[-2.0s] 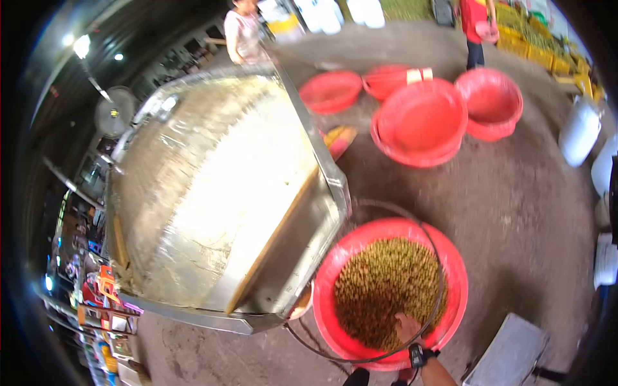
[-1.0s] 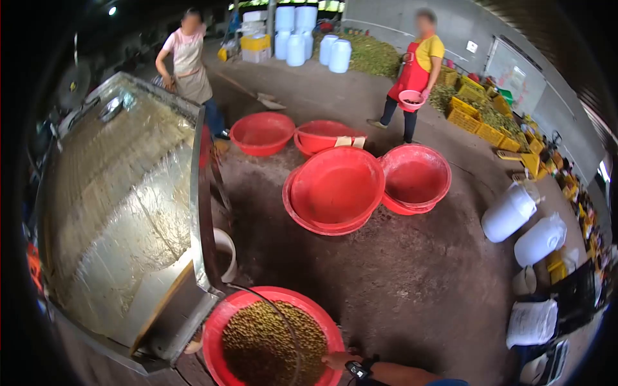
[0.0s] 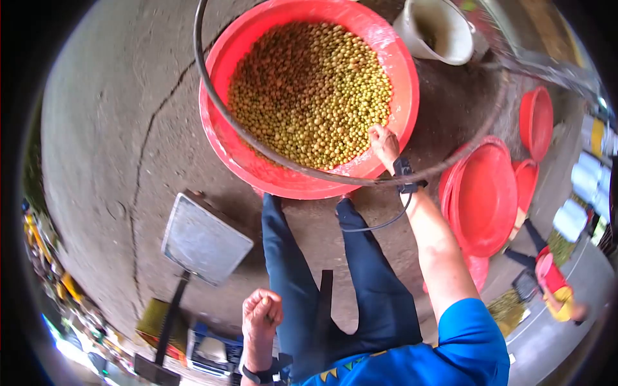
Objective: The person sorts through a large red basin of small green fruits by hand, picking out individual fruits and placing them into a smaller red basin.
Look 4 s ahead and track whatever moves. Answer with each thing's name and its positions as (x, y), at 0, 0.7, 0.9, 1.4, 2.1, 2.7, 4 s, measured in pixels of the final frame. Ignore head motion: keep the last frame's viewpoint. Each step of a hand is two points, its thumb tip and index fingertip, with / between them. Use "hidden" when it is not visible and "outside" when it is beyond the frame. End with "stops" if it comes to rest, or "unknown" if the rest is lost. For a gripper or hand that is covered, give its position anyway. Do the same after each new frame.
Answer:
handful of small green fruits: (265, 313) (283, 289) (289, 290) (306, 291) (323, 280) (327, 284) (312, 292)
left hand: (264, 296)/(275, 298) (277, 282)/(285, 283) (283, 282)/(290, 284) (304, 282)/(312, 283) (333, 268)/(333, 274) (332, 285)/(342, 283) (312, 292)/(327, 292)
right hand: (371, 133)/(371, 132) (355, 109)/(355, 103) (355, 108)/(356, 103) (351, 118)/(352, 114) (337, 266)/(333, 259) (362, 186)/(354, 183) (329, 161)/(332, 159)

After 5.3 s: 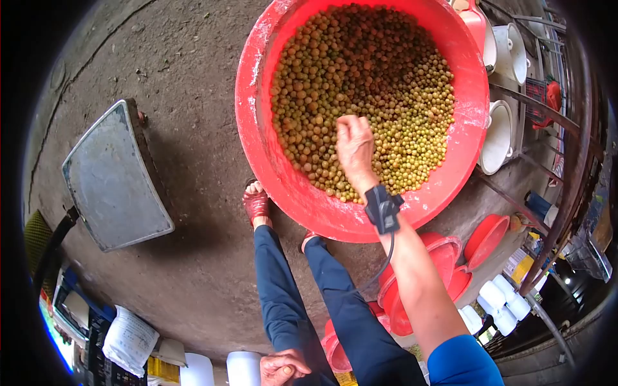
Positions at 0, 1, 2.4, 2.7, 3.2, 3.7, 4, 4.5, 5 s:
handful of small green fruits: (286, 370) (289, 365) (288, 359) (285, 357) (285, 356) (279, 361) hidden hidden hidden
left hand: (296, 370)/(306, 373) (301, 367)/(310, 371) (292, 354)/(301, 355) (288, 354)/(297, 354) (287, 356)/(295, 354) (284, 358)/(291, 359) (272, 354)/(280, 356) (250, 326)/(259, 329) (249, 339)/(258, 340)
right hand: (340, 126)/(340, 122) (356, 123)/(348, 128) (300, 119)/(289, 99) (388, 112)/(376, 96) (333, 172)/(316, 159) (413, 152)/(401, 130) (296, 65)/(295, 37) (405, 124)/(402, 106) (300, 137)/(296, 109)

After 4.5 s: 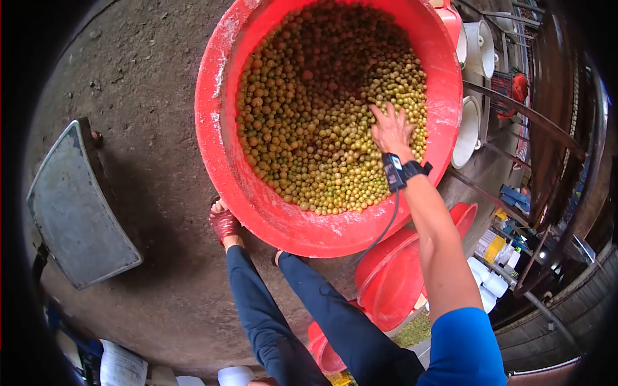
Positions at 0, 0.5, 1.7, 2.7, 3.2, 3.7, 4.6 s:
left hand: (254, 371)/(264, 372) (256, 383)/(264, 382) outside (283, 384)/outside outside (283, 385)/(292, 385) (293, 381)/(298, 381)
right hand: (379, 128)/(375, 109) (270, 152)/(264, 120) (325, 186)/(324, 158) (387, 131)/(389, 128) (380, 205)/(378, 205) (372, 222)/(371, 216) (341, 169)/(339, 165)

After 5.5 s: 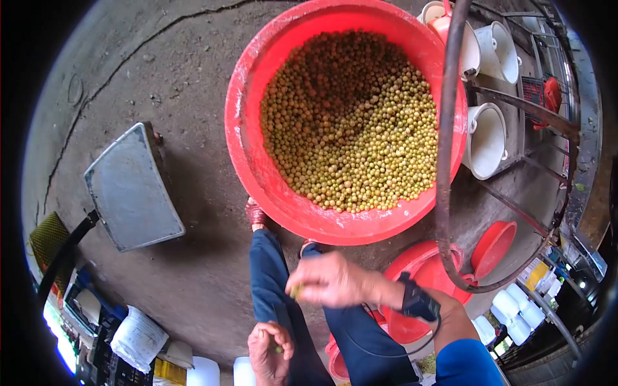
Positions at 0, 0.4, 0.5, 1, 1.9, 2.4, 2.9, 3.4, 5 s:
handful of small green fruits: (278, 348) (224, 312) (195, 302) (175, 281) (146, 242) (147, 244) (149, 247) hidden hidden
left hand: (260, 332)/(273, 334) (203, 293)/(221, 308) (179, 282)/(196, 299) (133, 232)/(141, 256) (139, 227)/(145, 255) (140, 230)/(148, 256) (141, 232)/(148, 260) (146, 235)/(151, 261) unknown
right hand: (302, 292)/(293, 287) (245, 236)/(239, 222) (290, 114)/(294, 105) (303, 119)/(305, 108) (372, 133)/(394, 132) (300, 131)/(305, 126) (306, 130)/(309, 129) (362, 130)/(382, 124) unknown

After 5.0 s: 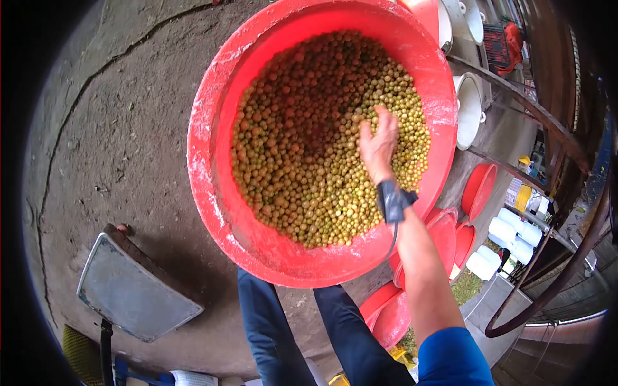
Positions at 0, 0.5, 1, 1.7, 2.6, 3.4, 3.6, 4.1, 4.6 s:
handful of small green fruits: hidden hidden hidden outside outside outside outside (326, 385) outside
small green fruit: hidden hidden hidden hidden hidden (347, 219) (354, 257) hidden hidden

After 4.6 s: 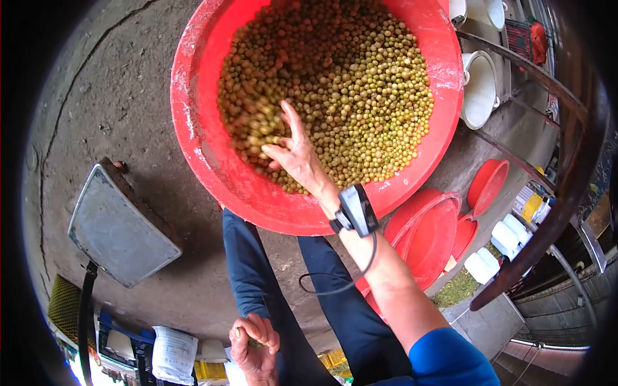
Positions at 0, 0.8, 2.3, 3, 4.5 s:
handful of small green fruits: (254, 342) (248, 337) (259, 336) (260, 337) (265, 334)
left hand: (236, 328)/(254, 338) (233, 324)/(249, 335) (246, 323)/(261, 335) (247, 325)/(262, 336) (253, 324)/(268, 334)
right hand: (271, 149)/(292, 104) (359, 147)/(365, 139) (354, 145)/(359, 140) (353, 147)/(354, 142) (358, 141)/(365, 139)

